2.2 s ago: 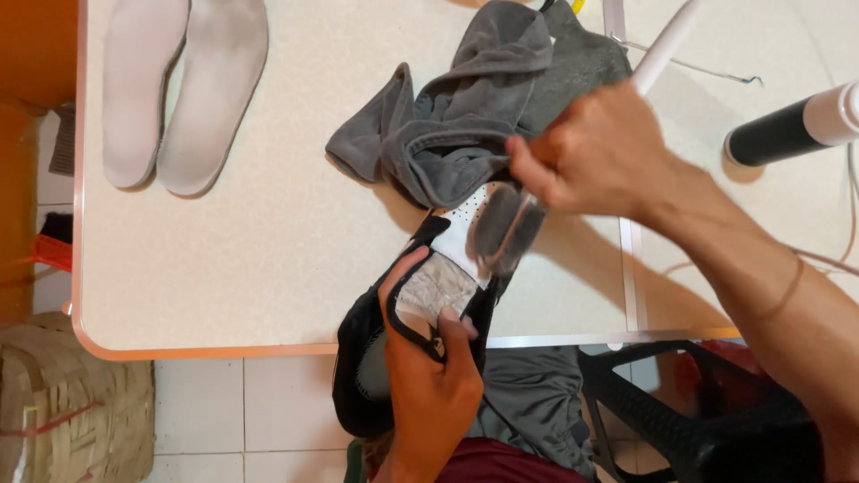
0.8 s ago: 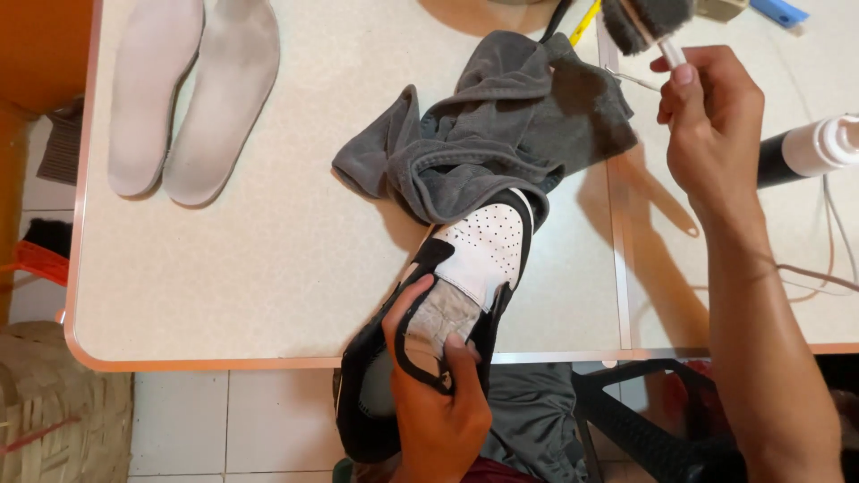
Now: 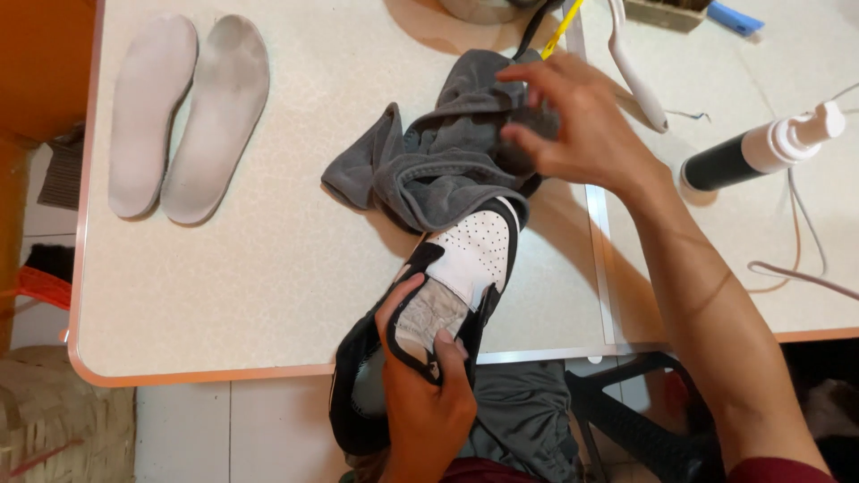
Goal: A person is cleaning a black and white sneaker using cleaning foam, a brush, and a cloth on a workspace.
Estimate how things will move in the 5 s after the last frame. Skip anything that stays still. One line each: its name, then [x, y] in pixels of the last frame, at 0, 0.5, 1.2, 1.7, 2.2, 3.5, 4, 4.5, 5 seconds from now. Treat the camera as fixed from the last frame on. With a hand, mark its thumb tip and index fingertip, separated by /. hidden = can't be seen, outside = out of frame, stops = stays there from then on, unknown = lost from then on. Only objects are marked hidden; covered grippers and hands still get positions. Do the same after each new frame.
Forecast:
black and white sneaker: [429, 319] [420, 320] [422, 314] [432, 315] [435, 310] [434, 308] [443, 295] [460, 300] [450, 304]
large gray towel: [443, 148] [526, 126] [468, 150] [495, 157] [522, 185] [503, 178] [512, 173] [502, 161] [502, 161]
left hand: [438, 333]/[420, 284] [433, 331]/[413, 277] [435, 321]/[430, 273] [442, 324]/[431, 276] [446, 321]/[436, 283] [456, 310]/[453, 303] [454, 303]/[460, 252] [451, 291]/[445, 264] [467, 251]/[454, 258]
right hand: [517, 120]/[509, 67] [630, 112]/[614, 112] [528, 249]/[512, 252] [595, 196]/[576, 198] [633, 206]/[613, 206] [595, 211]/[578, 210] [646, 240]/[625, 211] [478, 234]/[477, 241] [478, 236]/[474, 240]

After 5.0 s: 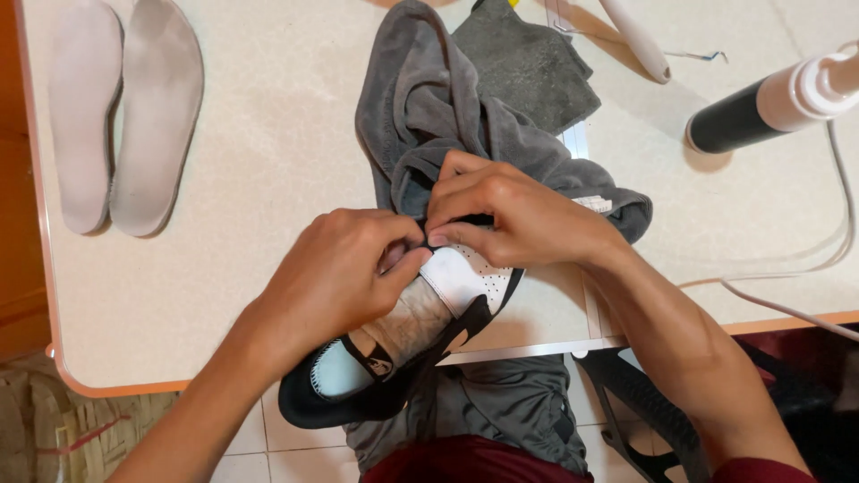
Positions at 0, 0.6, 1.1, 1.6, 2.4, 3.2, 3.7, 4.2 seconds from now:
black and white sneaker: [405, 319] [404, 324] [393, 330] [385, 336] [390, 345] [389, 340] [389, 340] [408, 349]
black and white foam pump bottle: [770, 105] [786, 99] [519, 285] [501, 284] [534, 288] [790, 118] stops
left hand: [422, 258]/[410, 265] [416, 247]/[407, 271] [419, 253]/[410, 264] [405, 253]/[402, 267] [414, 268]/[414, 249] unknown
right hand: [427, 244]/[427, 247] [733, 95]/outside [470, 330]/[451, 248] [464, 310]/[441, 258] [509, 281]/[509, 210] [779, 147]/outside unknown

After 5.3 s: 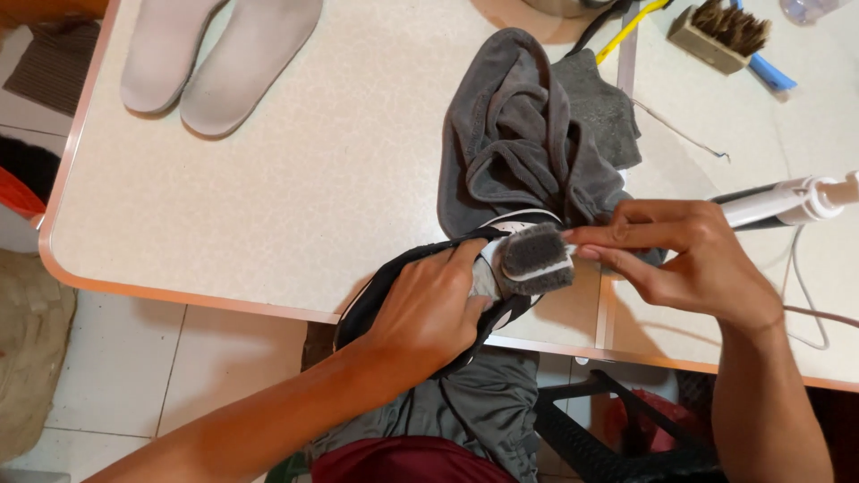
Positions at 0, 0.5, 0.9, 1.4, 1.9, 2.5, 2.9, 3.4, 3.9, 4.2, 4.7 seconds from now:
black and white sneaker: [450, 295] [447, 294] [445, 293] [442, 284] [439, 283] [446, 281] stops
white-handled sponge brush: [644, 231] [643, 238] [644, 219] [629, 224] [614, 266] [627, 283] [600, 285] [608, 281] [631, 272] [631, 263] [645, 257]
left hand: [484, 300]/[483, 240] [484, 297]/[487, 240] [475, 287]/[497, 242] [490, 283]/[510, 257] [487, 273]/[499, 243] [484, 276]/[508, 252] [494, 273]/[512, 254] [497, 270]/[517, 254] [484, 270]/[510, 256] [484, 277]/[494, 291] [496, 285]/[495, 295]
right hand: [588, 252]/[568, 237] [587, 266]/[570, 249] [589, 261]/[575, 241] [579, 269]/[559, 252] [565, 272]/[561, 259] [591, 275]/[592, 262] [565, 275]/[566, 263] [575, 278]/[575, 262] [591, 287]/[590, 280] [583, 282]/[580, 280] [594, 274]/[589, 263]

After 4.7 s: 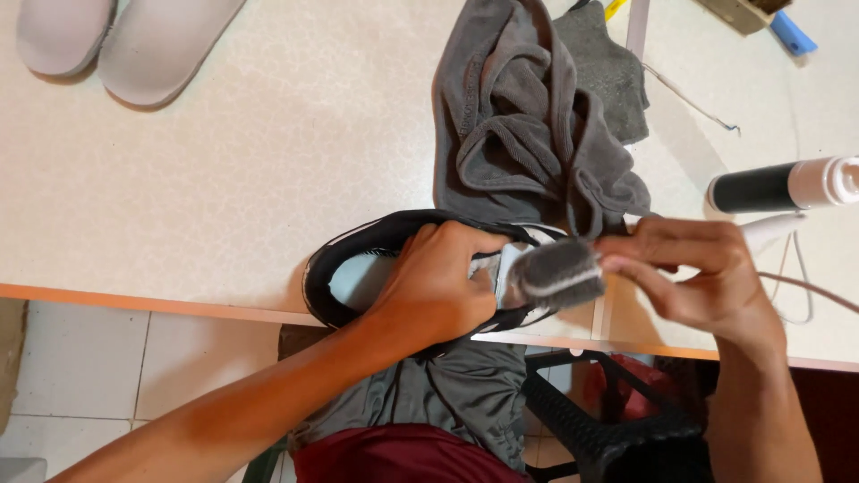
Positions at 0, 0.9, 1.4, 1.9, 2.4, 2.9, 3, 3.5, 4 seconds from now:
white-handled sponge brush: [655, 247] [663, 242] [646, 264] [666, 252] [642, 276] [661, 273] [664, 262] [643, 271] [664, 244]
left hand: [492, 282]/[491, 294] [480, 277]/[495, 284] [476, 271]/[515, 248] [480, 272]/[507, 277] [480, 266]/[521, 252] [484, 265]/[518, 248] [490, 266]/[524, 252] [479, 266]/[519, 252] [470, 262]/[514, 243]
right hand: [601, 268]/[596, 256] [604, 259]/[605, 239] [584, 286]/[578, 263] [607, 264]/[600, 256] [593, 294]/[581, 281] [590, 287]/[579, 277] [600, 270]/[593, 260] [583, 290]/[570, 271] [595, 243]/[596, 225]

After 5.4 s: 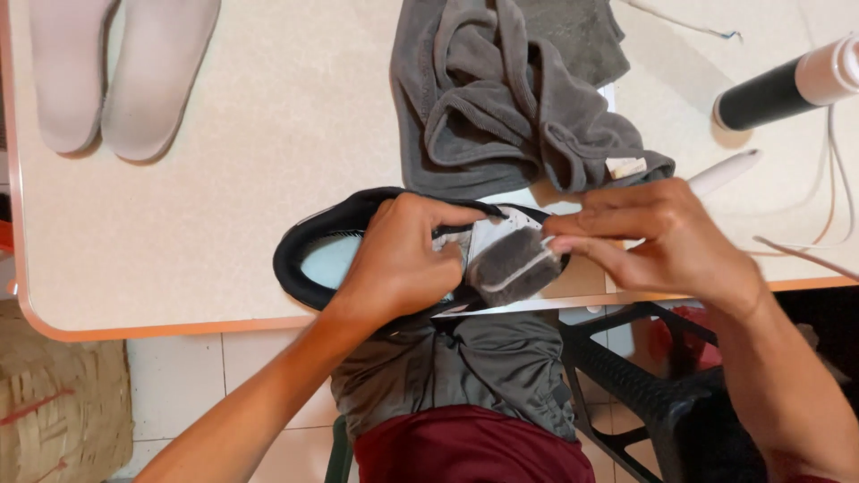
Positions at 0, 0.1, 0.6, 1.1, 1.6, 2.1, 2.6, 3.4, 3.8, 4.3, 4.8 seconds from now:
white-handled sponge brush: [612, 217] [646, 185] [606, 212] [637, 211] [594, 227] [630, 206] [635, 182] [673, 179] [672, 96] outside outside
large gray towel: [505, 101] [505, 101] [505, 101] [505, 101] [505, 101] [505, 101] [505, 101] [505, 101] [505, 101] [496, 91] [497, 123]
left hand: [445, 245]/[488, 224] [456, 241]/[492, 229] [449, 246]/[502, 225] [447, 244]/[484, 220] [458, 240]/[477, 206] [449, 248]/[487, 238] [456, 245]/[488, 245] [444, 246]/[488, 222] [449, 244]/[484, 223] [449, 238]/[488, 223] [454, 240]/[478, 206]
right hand: [551, 251]/[540, 228] [576, 206]/[569, 194] [546, 243]/[534, 222] [579, 225]/[576, 204] [554, 221]/[542, 219] [579, 223]/[574, 205] [574, 215]/[565, 201] [584, 203]/[580, 183] outside [577, 209]/[583, 129] [514, 254]/[486, 258]

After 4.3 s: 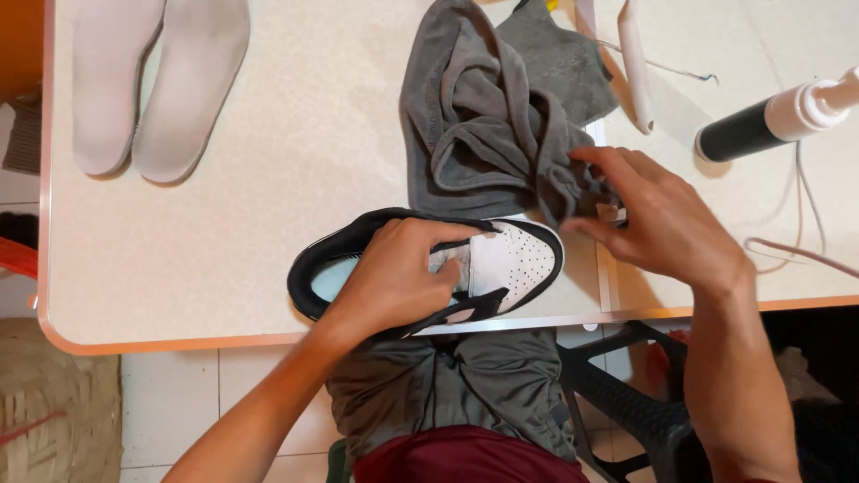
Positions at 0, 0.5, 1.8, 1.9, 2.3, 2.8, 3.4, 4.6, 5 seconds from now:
large gray towel: [494, 123] [496, 154] [498, 139] [485, 132] [498, 165] [506, 160] [499, 157] [495, 135] [495, 141]
left hand: [452, 258]/[488, 244] [457, 259]/[479, 228] [460, 262]/[478, 233] [456, 264]/[479, 234] [453, 259]/[474, 228] [457, 264]/[475, 234] [455, 263]/[469, 259] [458, 262]/[476, 230] [459, 269]/[481, 231]
right hand: [570, 230]/[574, 158] [513, 272]/[487, 275] [501, 237]/[491, 230] [532, 230]/[524, 224] [491, 272]/[471, 274] [514, 278]/[473, 291] [530, 284]/[497, 250] [530, 213]/[519, 203] [530, 210]/[529, 200]

